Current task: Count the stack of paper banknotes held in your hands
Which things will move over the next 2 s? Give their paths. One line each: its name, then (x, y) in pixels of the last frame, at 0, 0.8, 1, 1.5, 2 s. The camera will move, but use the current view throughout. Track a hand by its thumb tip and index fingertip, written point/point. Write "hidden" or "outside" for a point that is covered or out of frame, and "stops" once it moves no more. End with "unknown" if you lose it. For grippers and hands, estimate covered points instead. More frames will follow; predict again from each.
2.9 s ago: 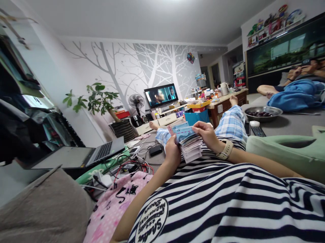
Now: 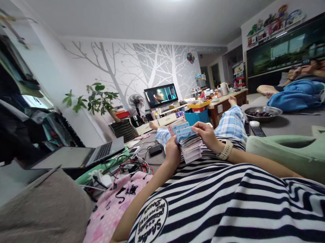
left hand: (179, 138)/(180, 138) (178, 134)/(179, 134) stops

